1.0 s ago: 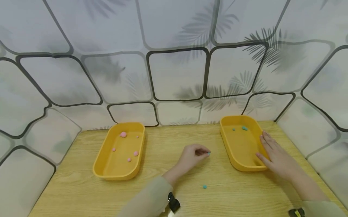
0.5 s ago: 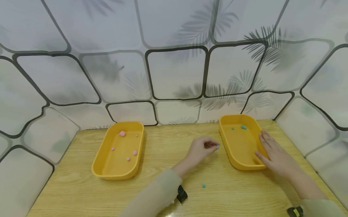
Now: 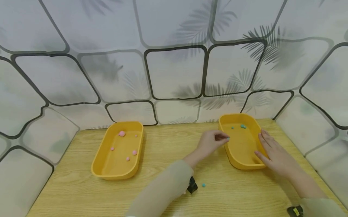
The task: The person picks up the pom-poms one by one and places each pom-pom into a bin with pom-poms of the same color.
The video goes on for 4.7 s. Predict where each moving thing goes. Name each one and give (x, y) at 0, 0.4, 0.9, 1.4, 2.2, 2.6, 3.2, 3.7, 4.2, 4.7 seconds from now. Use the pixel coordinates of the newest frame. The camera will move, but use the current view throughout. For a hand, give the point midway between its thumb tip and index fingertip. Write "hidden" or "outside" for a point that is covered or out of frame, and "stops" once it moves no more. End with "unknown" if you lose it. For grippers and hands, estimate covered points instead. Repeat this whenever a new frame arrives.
small teal pom-pom: (228, 139) (235, 138) (236, 136) (236, 135) (256, 145) stops
left hand: (229, 139) (235, 138) (237, 135) (236, 134) (235, 134) (232, 135) (220, 138) (210, 145) (204, 151) (197, 156)

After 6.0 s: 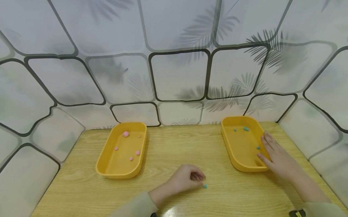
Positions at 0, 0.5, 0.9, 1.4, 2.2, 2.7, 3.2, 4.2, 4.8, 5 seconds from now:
small teal pom-pom: (205, 186) (205, 186) (205, 186) (206, 187) (209, 181) (215, 174) (221, 168) (231, 155) (237, 147) (239, 144)
left hand: (205, 182) (206, 186) (206, 186) (206, 187) (210, 181) (215, 174) (221, 168) (231, 155) (237, 147) (239, 144)

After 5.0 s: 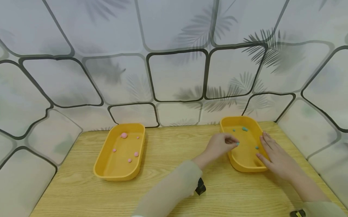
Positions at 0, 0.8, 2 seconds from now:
small teal pom-pom: (238, 143) (238, 137) (249, 140)

